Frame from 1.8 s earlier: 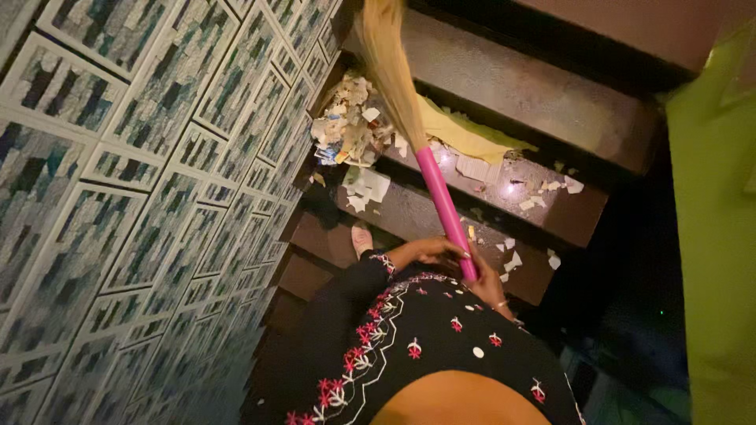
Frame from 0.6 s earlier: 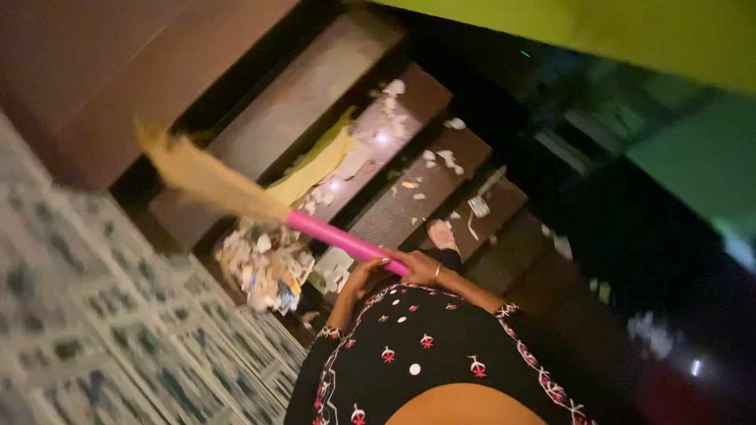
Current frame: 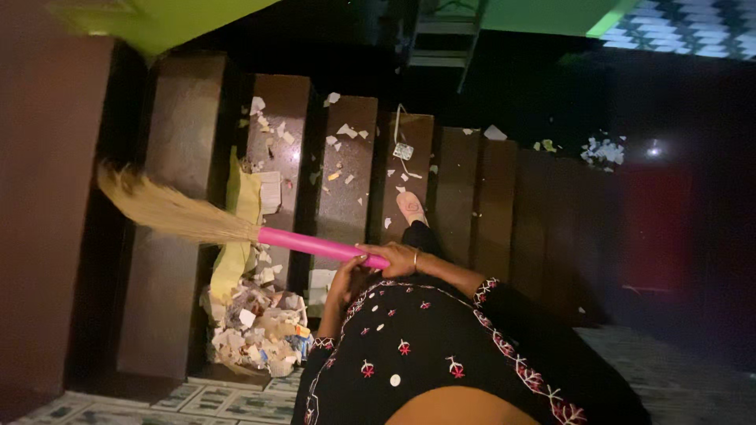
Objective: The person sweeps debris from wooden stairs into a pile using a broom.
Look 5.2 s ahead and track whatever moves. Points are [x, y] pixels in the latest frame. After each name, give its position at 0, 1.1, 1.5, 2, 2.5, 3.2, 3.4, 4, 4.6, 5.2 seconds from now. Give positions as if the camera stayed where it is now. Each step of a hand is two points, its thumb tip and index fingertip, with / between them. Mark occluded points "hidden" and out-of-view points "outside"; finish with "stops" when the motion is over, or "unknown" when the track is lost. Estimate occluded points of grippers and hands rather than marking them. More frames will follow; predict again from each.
grass broom with pink handle: [262, 235] [296, 166] [313, 197] [284, 241] [278, 247] [266, 220] [270, 205] [274, 208] [275, 229] [292, 245]
left hand: [363, 255]/[368, 252] [383, 217]/[392, 217] [375, 224]/[383, 227] [349, 249]/[360, 251] [343, 260]/[352, 262] [336, 229]/[342, 223] [337, 204]/[344, 202] [340, 193]/[345, 192] [336, 204]/[345, 203] [349, 202]/[367, 204]
right hand: [386, 274]/[356, 243] [391, 247]/[379, 210] [376, 251]/[372, 221] [369, 271]/[344, 249] [361, 281]/[334, 257] [363, 243]/[339, 218] [369, 233]/[341, 204] [376, 222]/[339, 199] [381, 221]/[344, 205] [402, 216]/[358, 214]

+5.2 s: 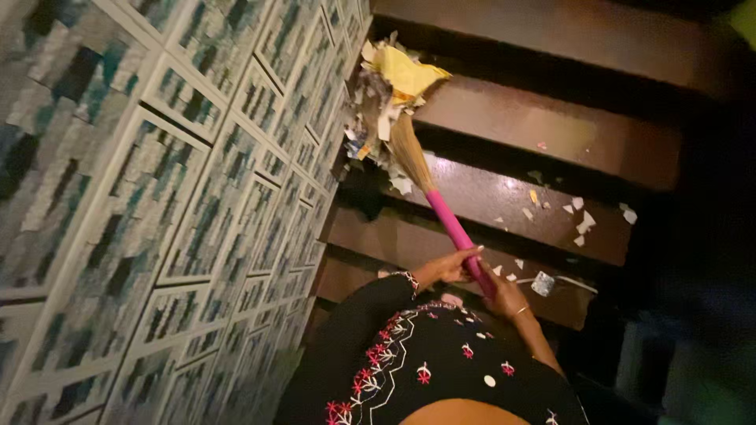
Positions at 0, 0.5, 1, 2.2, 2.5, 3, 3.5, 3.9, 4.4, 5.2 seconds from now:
grass broom with pink handle: [432, 195] [436, 215] [464, 205] [417, 155] [415, 179] [433, 218] [453, 221] [458, 199] [471, 150] [444, 168]
left hand: [486, 244]/[485, 260] [503, 277]/[518, 291] [517, 277]/[524, 294] [462, 202]/[468, 206] [477, 221]/[483, 228] [510, 263]/[517, 268] [536, 290]/[542, 293] [535, 290]/[533, 272] [513, 247]/[498, 230] [496, 256]/[492, 246]
right hand: [482, 296]/[481, 258] [524, 330]/[512, 291] [527, 342]/[534, 297] [461, 243]/[463, 209] [476, 266]/[475, 227] [527, 307]/[513, 264] [560, 340]/[545, 297] [550, 338]/[547, 300] [502, 290]/[509, 256] [485, 291]/[494, 256]

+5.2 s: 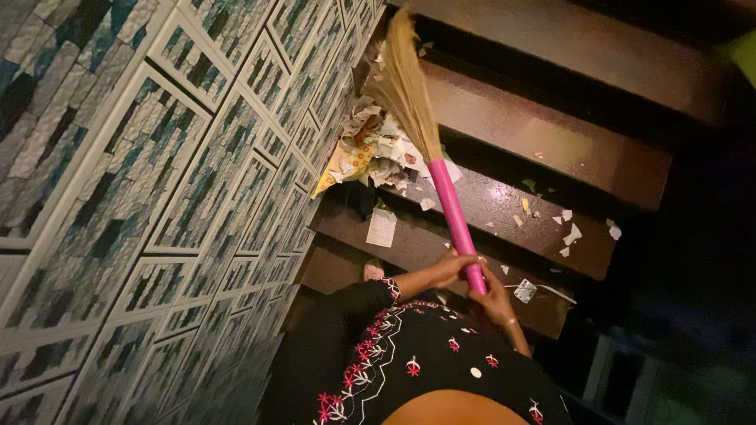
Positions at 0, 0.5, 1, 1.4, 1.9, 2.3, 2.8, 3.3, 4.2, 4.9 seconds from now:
grass broom with pink handle: [437, 164] [416, 158] [427, 154] [420, 151] [405, 143] [418, 146] [429, 149] [435, 159] [401, 156] [424, 160]
left hand: [480, 256]/[476, 246] [453, 233]/[453, 235] [455, 228]/[448, 227] [443, 218]/[437, 218] [436, 214]/[418, 208] [433, 231]/[420, 219] [434, 231]/[420, 219] [435, 238]/[420, 224] [433, 228]/[420, 218] [444, 228]/[431, 219]
right hand: [466, 290]/[478, 256] [433, 263]/[438, 241] [436, 255]/[439, 235] [423, 244]/[424, 229] [418, 243]/[420, 226] [413, 259]/[420, 240] [413, 253]/[417, 240] [413, 260]/[419, 246] [419, 256]/[423, 236] [421, 251]/[422, 242]

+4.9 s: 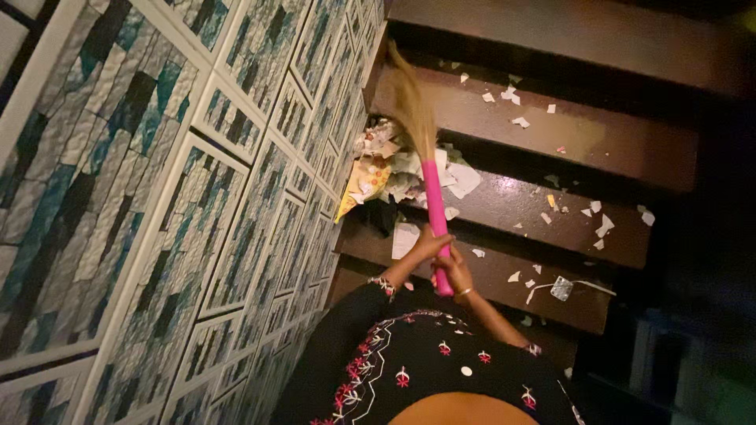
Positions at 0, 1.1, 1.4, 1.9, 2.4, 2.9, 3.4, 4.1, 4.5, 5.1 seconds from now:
grass broom with pink handle: [430, 166] [433, 175] [458, 176] [481, 184] [493, 195] [557, 196] [675, 224] [600, 204] [573, 194] [543, 199]
left hand: [456, 233]/[442, 225] [462, 239]/[445, 231] [474, 249]/[464, 251] [489, 258]/[479, 250] [503, 299]/[493, 277] [546, 315]/[541, 290] [638, 311]/[626, 306] [612, 272]/[608, 276] [596, 262]/[594, 267] [602, 263]/[598, 267]
right hand: [435, 258]/[435, 248] [443, 264]/[440, 255] [453, 269]/[453, 261] [462, 279]/[465, 269] [477, 313]/[495, 288] [518, 335]/[541, 307] [586, 315]/[604, 303] [567, 288]/[581, 272] [556, 283]/[565, 266] [581, 300]/[591, 265]

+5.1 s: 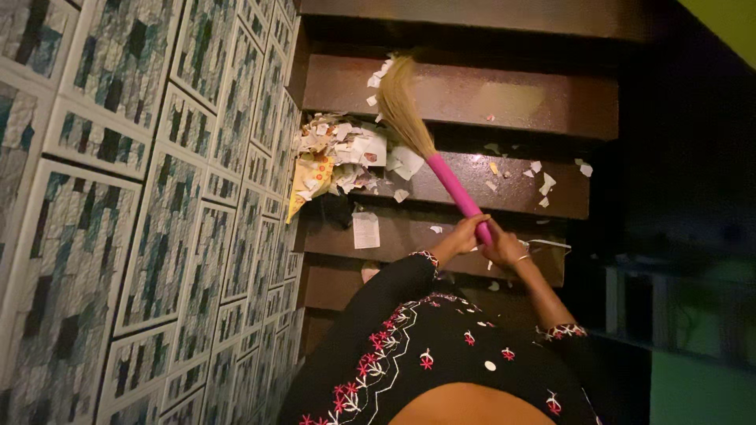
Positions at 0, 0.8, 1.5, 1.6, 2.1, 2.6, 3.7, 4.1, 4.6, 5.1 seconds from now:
grass broom with pink handle: [433, 159] [450, 113] [422, 107] [414, 111] [401, 149] [443, 182] [386, 117] [381, 111] [400, 137] [421, 171]
left hand: [493, 210]/[491, 214] [513, 162]/[526, 169] [474, 120]/[485, 123] [470, 118]/[479, 126] [471, 159]/[483, 163] [527, 240]/[533, 244] [438, 151]/[441, 153] [442, 134]/[448, 132] [476, 154]/[483, 154] [513, 218]/[521, 219]
right hand: [482, 248]/[487, 214] [521, 200]/[514, 172] [493, 151]/[477, 133] [492, 151]/[473, 135] [508, 189]/[481, 172] [537, 280]/[531, 249] [434, 188]/[441, 166] [458, 172]/[449, 143] [506, 181]/[486, 156] [528, 254]/[529, 227]

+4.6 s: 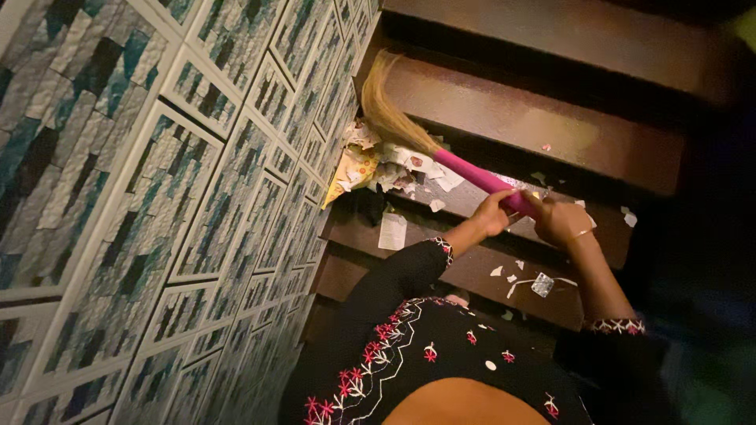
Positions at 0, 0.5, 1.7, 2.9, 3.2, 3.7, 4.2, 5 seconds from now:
grass broom with pink handle: [441, 155] [454, 192] [429, 154] [472, 161] [506, 170] [560, 188] [605, 205] [626, 215]
left hand: [513, 186]/[520, 188] [539, 257]/[546, 260] [471, 242]/[454, 229] [486, 231]/[466, 214] [513, 241]/[496, 222] [553, 262]/[533, 241] [582, 279]/[562, 254] [581, 278]/[566, 248]
right hand: [539, 219]/[523, 190] [548, 297]/[554, 270] [452, 266]/[457, 250] [466, 244]/[462, 244] [489, 253]/[485, 252] [529, 267]/[524, 265] [560, 280]/[554, 277] [561, 268]/[553, 265]

